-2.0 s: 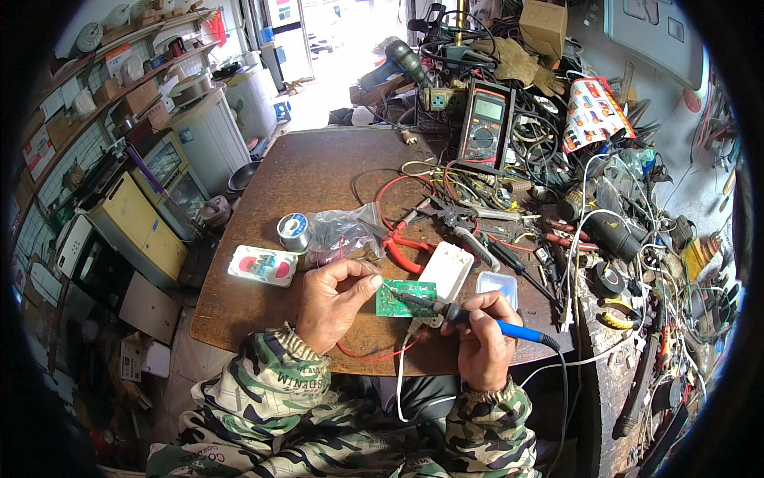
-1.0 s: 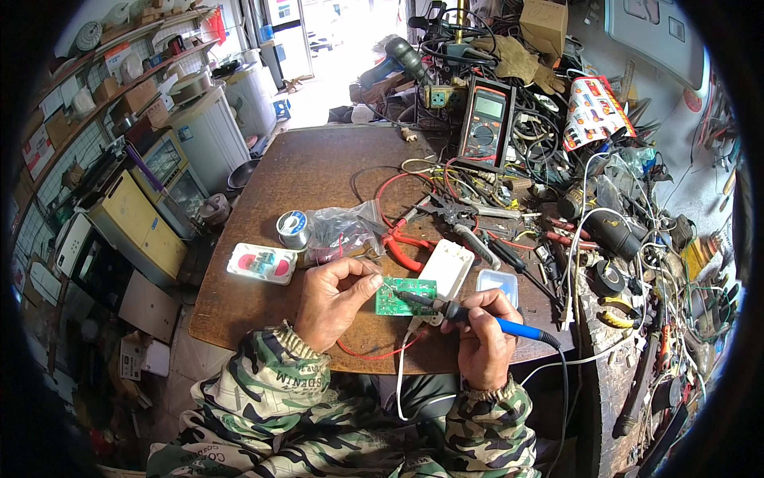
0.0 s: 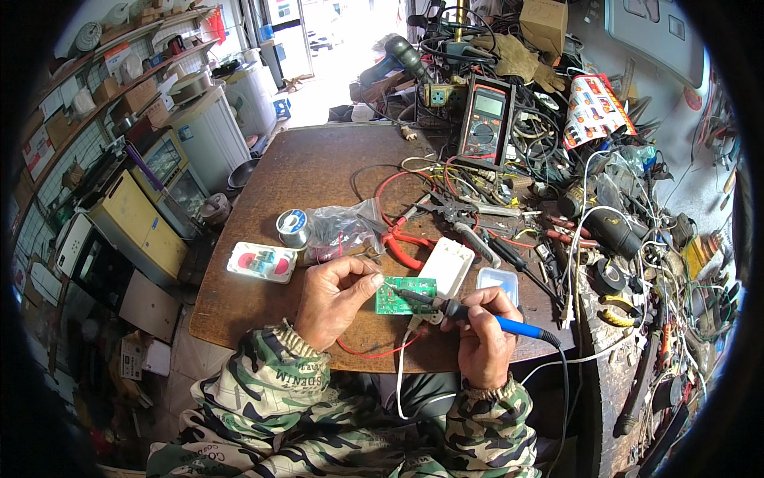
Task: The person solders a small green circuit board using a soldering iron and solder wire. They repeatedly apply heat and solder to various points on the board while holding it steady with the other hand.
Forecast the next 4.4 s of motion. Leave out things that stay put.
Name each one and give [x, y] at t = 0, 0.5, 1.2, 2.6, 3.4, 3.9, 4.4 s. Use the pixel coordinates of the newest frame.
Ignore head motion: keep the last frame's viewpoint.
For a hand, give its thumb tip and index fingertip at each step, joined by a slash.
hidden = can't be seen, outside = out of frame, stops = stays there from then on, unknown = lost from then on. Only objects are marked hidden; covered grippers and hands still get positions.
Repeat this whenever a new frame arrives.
blue-handled soldering iron: [477, 317] [477, 317] [477, 318] [476, 319] [479, 316] [480, 321] [478, 346]
right hand: [477, 306]/[468, 306] [476, 307]/[469, 307] [476, 307]/[468, 306] [475, 308]/[468, 307] [481, 306]/[473, 307] [480, 310]/[471, 307] [473, 342]/[470, 327]

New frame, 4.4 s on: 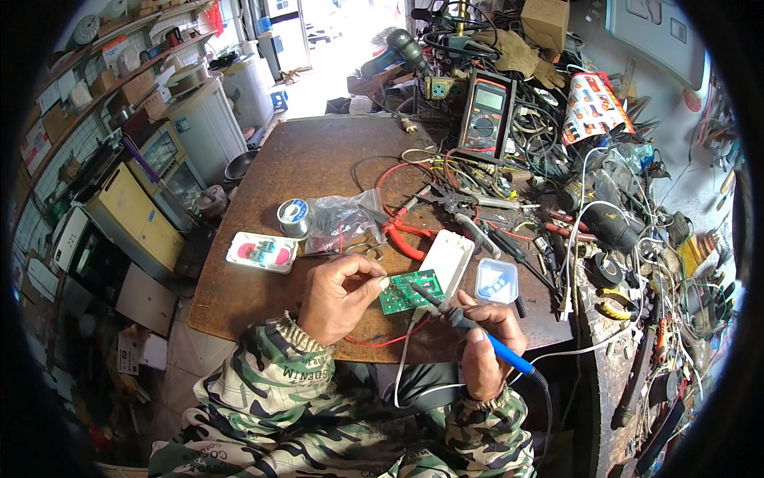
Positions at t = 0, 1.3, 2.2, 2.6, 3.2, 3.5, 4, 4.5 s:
blue-handled soldering iron: [481, 336] [479, 370] [463, 377] stops
small green circuit board: [411, 290] [419, 301] stops
short piece of solder wire: [393, 284] [405, 309] stops
left hand: [384, 282]/[381, 278] [394, 304]/[392, 299] [399, 304]/[396, 298] stops
right hand: [476, 331]/[472, 317] [482, 358]/[475, 353] [459, 363]/[461, 353] stops

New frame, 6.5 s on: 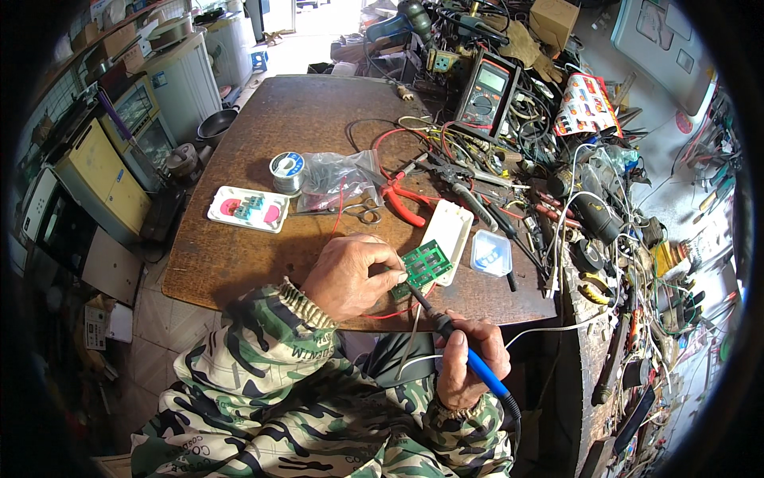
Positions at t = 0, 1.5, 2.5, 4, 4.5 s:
blue-handled soldering iron: [460, 345] [458, 345] [458, 345] [517, 242] [516, 169]
small green circuit board: [420, 269] [420, 269] [420, 269] [422, 266] [413, 247]
left hand: [399, 275]/[393, 268] [394, 265]/[389, 257] [394, 264]/[391, 258] [408, 267]/[384, 225] [398, 267]/[403, 213]
right hand: [457, 333]/[458, 323] [457, 333]/[458, 323] [456, 333]/[459, 323] [521, 235]/[511, 220] [510, 153]/[495, 145]

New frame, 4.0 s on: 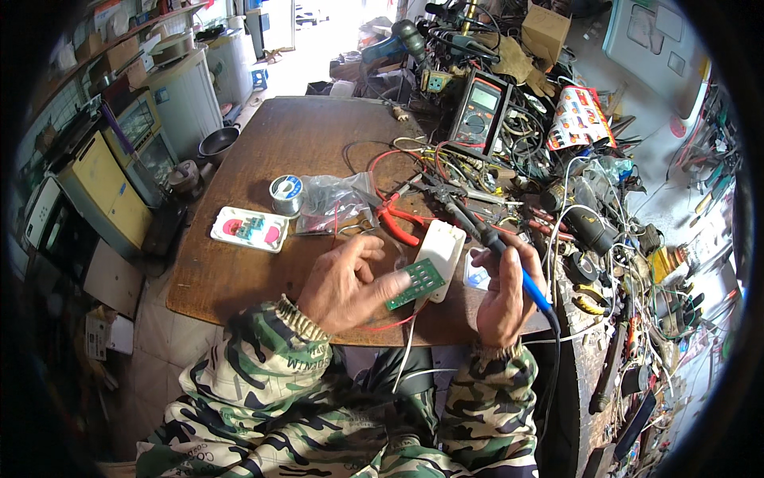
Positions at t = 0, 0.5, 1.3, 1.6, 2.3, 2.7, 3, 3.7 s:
blue-handled soldering iron: [507, 258] [506, 187] [482, 194] [485, 196] [509, 210] [497, 213] [497, 211] [499, 217]
small green circuit board: [415, 283] [407, 265] [415, 231] [419, 246] [418, 233] [417, 237] [414, 238] [405, 235]
white plastic casing with cable: [439, 256] [440, 255] [435, 246] [441, 261] [445, 254] [445, 257] [448, 258] [440, 237]
left hand: [402, 285]/[379, 244] [393, 284]/[398, 232] [404, 218]/[411, 212] [421, 253]/[420, 235] [417, 241]/[422, 225] [416, 245]/[422, 223] [410, 243]/[417, 222] [407, 238]/[407, 204]
right hand: [511, 251]/[502, 237] [499, 172]/[485, 164] [481, 182]/[468, 171] [482, 183]/[472, 173] [518, 189]/[508, 204] [505, 190]/[496, 203] [505, 190]/[496, 202] [510, 213]/[489, 197]

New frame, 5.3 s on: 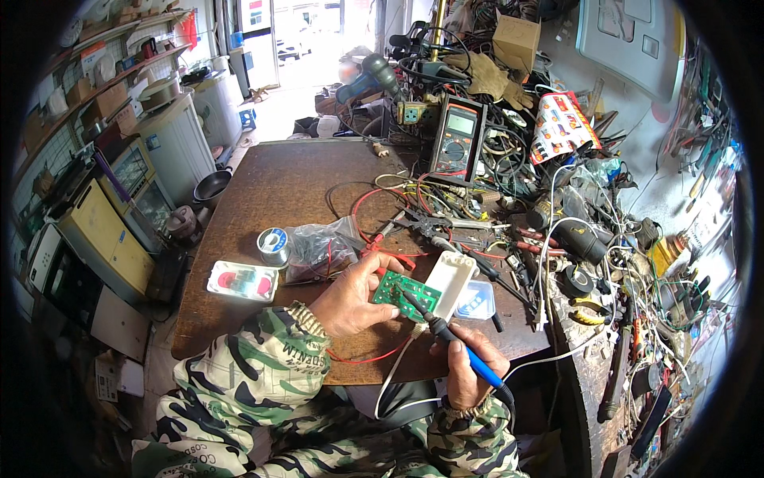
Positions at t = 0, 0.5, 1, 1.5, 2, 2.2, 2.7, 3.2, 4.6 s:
blue-handled soldering iron: [457, 345] [458, 346] [458, 344] [457, 345] [456, 345] [456, 345] [456, 346] [472, 345] [456, 366]
right hand: [454, 343]/[450, 328] [453, 344]/[451, 327] [453, 343]/[451, 327] [453, 343]/[450, 327] [452, 344]/[450, 327] [453, 344]/[450, 327] [454, 344]/[451, 326] [473, 346]/[466, 327] [456, 366]/[456, 347]

